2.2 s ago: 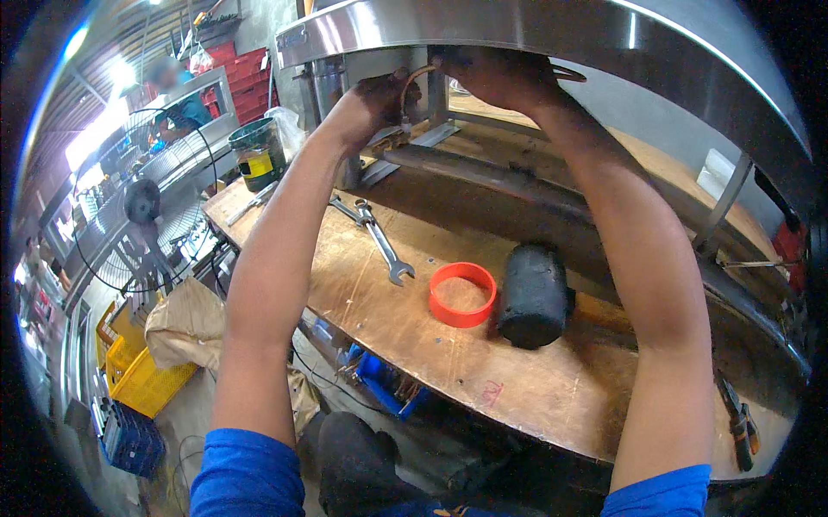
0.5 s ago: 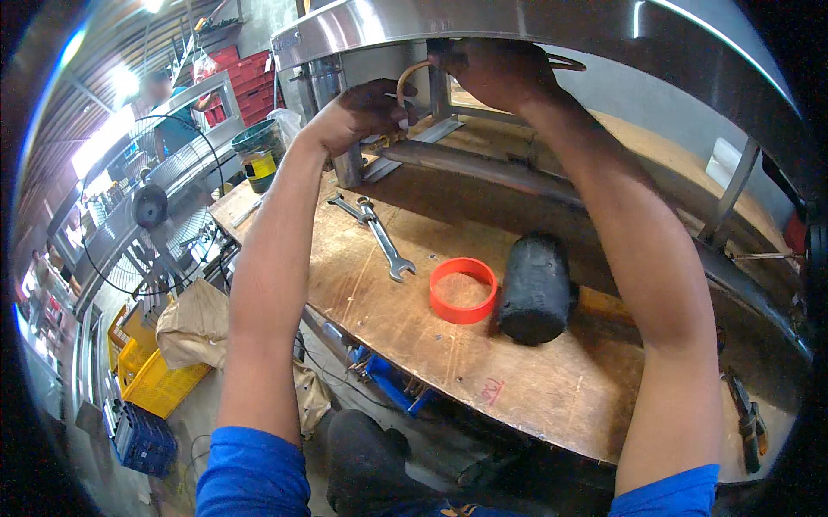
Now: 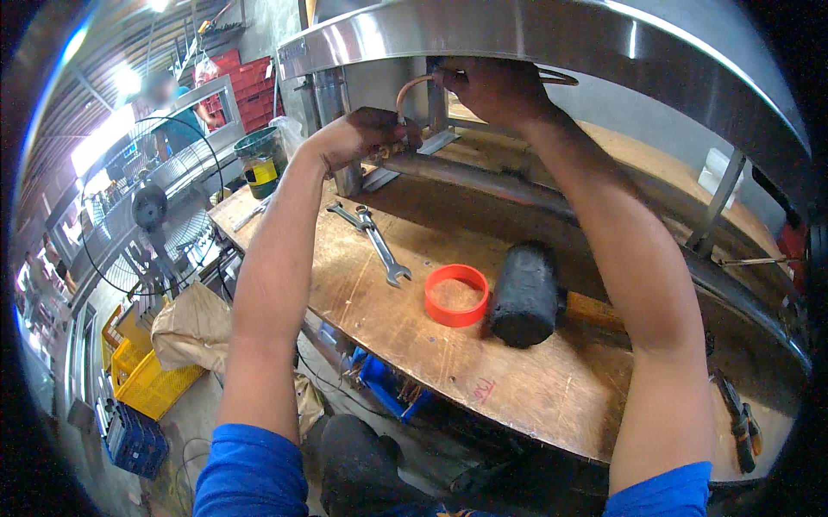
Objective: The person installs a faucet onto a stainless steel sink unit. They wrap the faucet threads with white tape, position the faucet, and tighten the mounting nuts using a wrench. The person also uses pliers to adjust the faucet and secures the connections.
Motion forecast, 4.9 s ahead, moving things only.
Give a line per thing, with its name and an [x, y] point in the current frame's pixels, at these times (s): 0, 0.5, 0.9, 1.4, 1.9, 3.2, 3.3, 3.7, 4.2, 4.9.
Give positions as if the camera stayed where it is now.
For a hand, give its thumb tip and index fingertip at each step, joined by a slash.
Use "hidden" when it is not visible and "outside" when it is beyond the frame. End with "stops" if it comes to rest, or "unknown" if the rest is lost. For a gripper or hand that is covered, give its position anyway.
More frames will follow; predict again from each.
left hand: [405, 133]/[409, 131] [405, 131]/[409, 111] [407, 129]/[413, 111] [408, 129]/[412, 110] [403, 128]/[404, 100] [401, 120]/[407, 105] [403, 127]/[408, 115] [400, 110]/[401, 109] [405, 115]/[401, 113] [401, 103]/[399, 115]
right hand: [434, 79]/[441, 66] [441, 78]/[445, 66] [441, 76]/[444, 65] [439, 76]/[444, 66] [440, 77]/[443, 67] [441, 61]/[454, 48] [440, 62]/[451, 49] [444, 64]/[444, 54] [444, 61]/[451, 52] [445, 68]/[448, 59]

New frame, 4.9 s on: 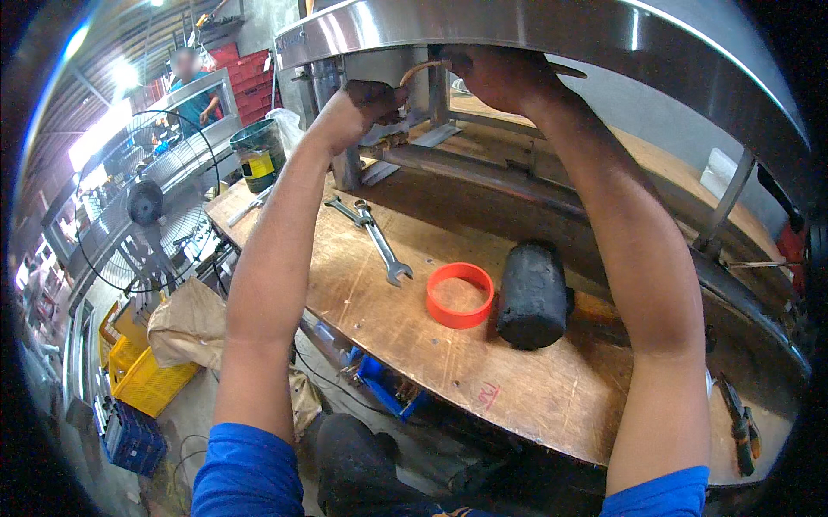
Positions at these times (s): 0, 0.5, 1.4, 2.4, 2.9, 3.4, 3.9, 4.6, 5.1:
bent copper tube: [428, 63] [428, 67] [439, 60] [447, 53] [444, 58] [446, 61] stops
left hand: [403, 95]/[401, 107] [402, 102]/[399, 110] [431, 68]/[438, 65] [439, 61]/[435, 71] [435, 58]/[438, 66] [412, 113]/[394, 111] [424, 124]/[426, 113] [407, 140]/[404, 138] [409, 130]/[405, 130]
right hand: [449, 59]/[452, 50] [446, 65]/[446, 56] [437, 60]/[435, 51] [447, 43]/[457, 24] [450, 61]/[456, 49] [473, 60]/[470, 50] [480, 61]/[477, 53] stops

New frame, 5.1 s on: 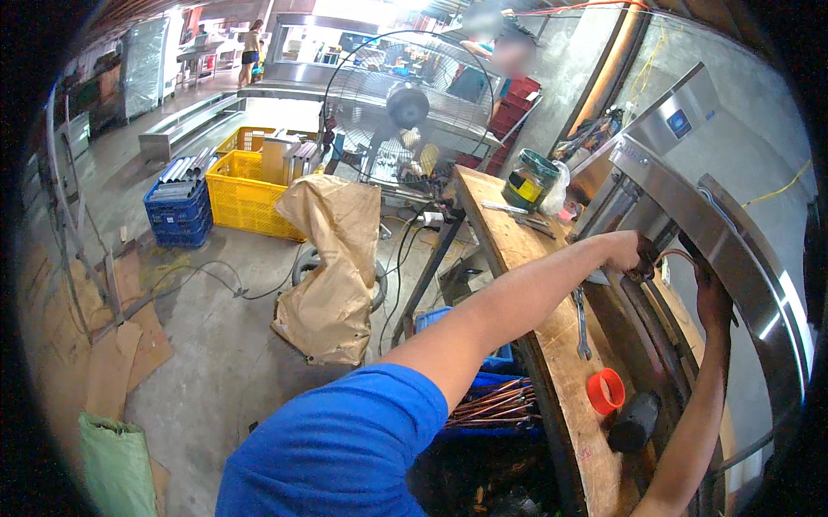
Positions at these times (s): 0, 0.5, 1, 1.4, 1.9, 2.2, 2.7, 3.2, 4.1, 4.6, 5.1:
left hand: [629, 267]/[625, 264] [636, 272]/[640, 269] [628, 265]/[627, 262] [644, 269]/[649, 258] [648, 266]/[653, 259] [644, 269]/[651, 265] [649, 256]/[652, 254] [642, 259]/[646, 260] [645, 263]/[644, 276] [649, 246]/[643, 260] [641, 250]/[648, 235]
right hand: [697, 268]/[701, 257] [699, 267]/[705, 255] [699, 265]/[701, 254] [692, 264]/[696, 256] [692, 262]/[694, 255] [691, 261]/[692, 254] [665, 254]/[668, 249] [664, 256]/[668, 253] [652, 274]/[653, 271] [647, 270]/[651, 277] [651, 269]/[656, 278]

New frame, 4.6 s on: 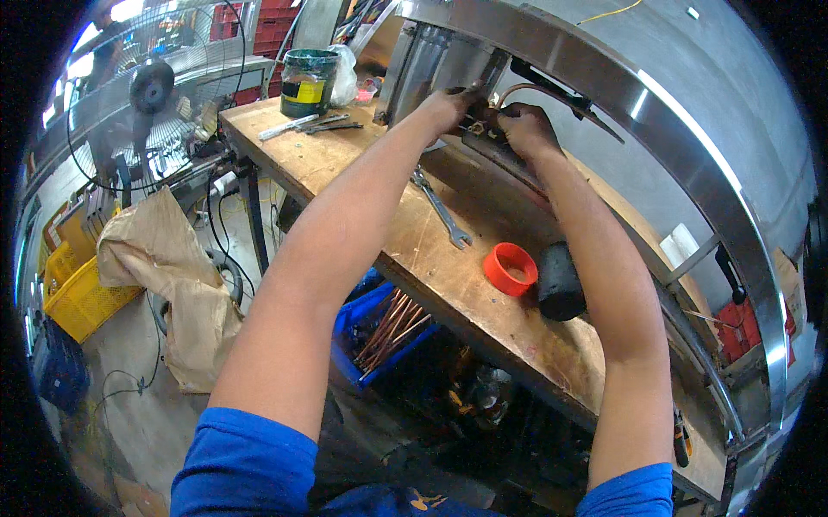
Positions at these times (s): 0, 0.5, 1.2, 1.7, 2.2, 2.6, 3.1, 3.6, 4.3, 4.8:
large silver combination wrench: [441, 208] [441, 208] [441, 208] [441, 208] [441, 208] [428, 208] [428, 211] [453, 213] [572, 119] [545, 149]
left hand: [481, 90]/[478, 106] [473, 97]/[474, 79] [466, 79]/[451, 95] [412, 169]/[400, 157] [403, 164]/[392, 151] [403, 168]/[395, 151] [394, 172]/[398, 157] [406, 192]/[401, 177] [486, 57]/[474, 74] [483, 111]/[476, 122]
right hand: [489, 116]/[496, 121] [492, 113]/[502, 119] [479, 111]/[491, 115] [471, 107]/[484, 111] [460, 109]/[469, 105] [468, 111]/[479, 110] [467, 113]/[477, 113] [471, 112]/[475, 102] [527, 112]/[515, 112] [530, 151]/[516, 140]

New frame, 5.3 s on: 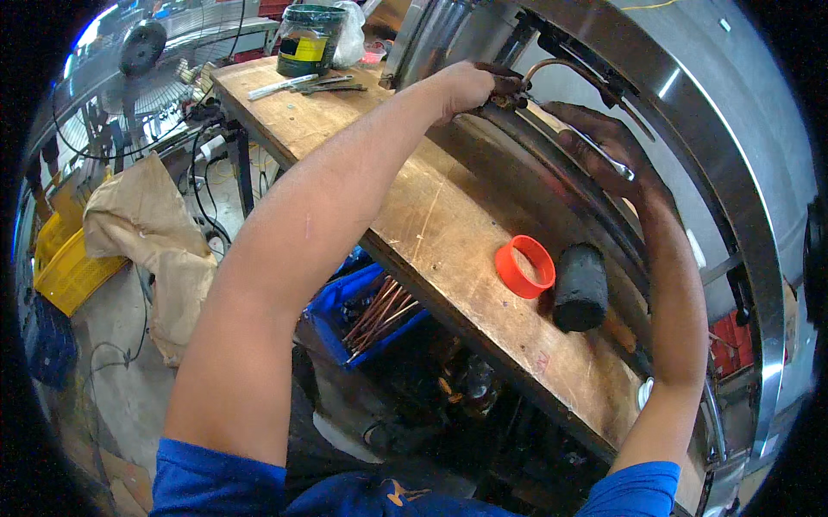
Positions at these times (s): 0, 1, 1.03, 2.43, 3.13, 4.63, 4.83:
large silver combination wrench: [581, 136] [599, 116] [598, 117] [596, 114] [626, 172] [628, 170] [612, 141]
left hand: [484, 91]/[489, 98] [518, 84]/[516, 98] [519, 87]/[518, 99] [514, 87]/[512, 98] [517, 76]/[511, 97] [503, 70]/[495, 100] [504, 66]/[499, 100]
right hand: [557, 133]/[543, 111] [588, 114]/[578, 103] [590, 117]/[577, 105] [577, 114]/[564, 106] [632, 180]/[636, 151] [629, 176]/[609, 142] [629, 187]/[608, 160]

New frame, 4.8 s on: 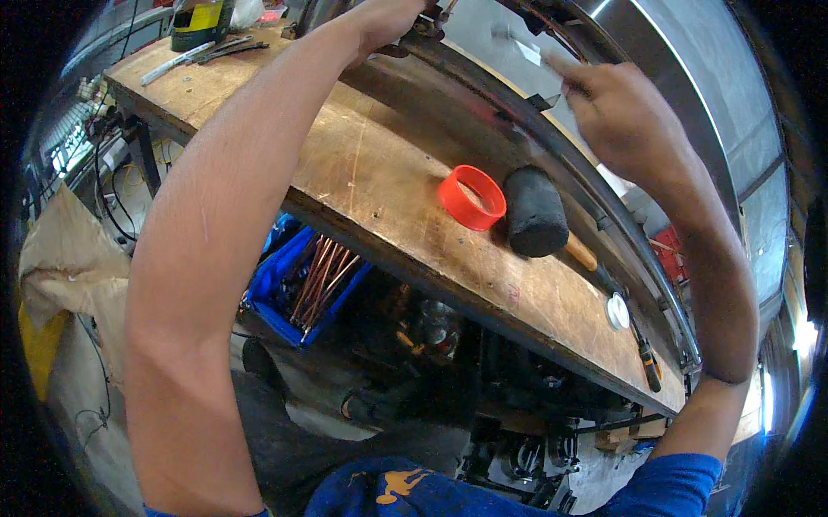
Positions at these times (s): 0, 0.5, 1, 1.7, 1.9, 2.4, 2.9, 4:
large silver combination wrench: [550, 62] [553, 98] [605, 81] [602, 118] [599, 85] [564, 83] [520, 64] [507, 47]
left hand: outside/[416, 34] outside/[422, 27] outside/[406, 29] [427, 4]/[417, 42] outside/[416, 34] outside/[412, 31] outside/[398, 35] [419, 4]/[430, 26]
right hand: [575, 106]/[547, 81] [576, 99]/[554, 76] [612, 106]/[606, 76] [590, 120]/[585, 99] [600, 110]/[595, 94] [572, 113]/[569, 88] [501, 41]/[487, 28] [496, 9]/[463, 19]

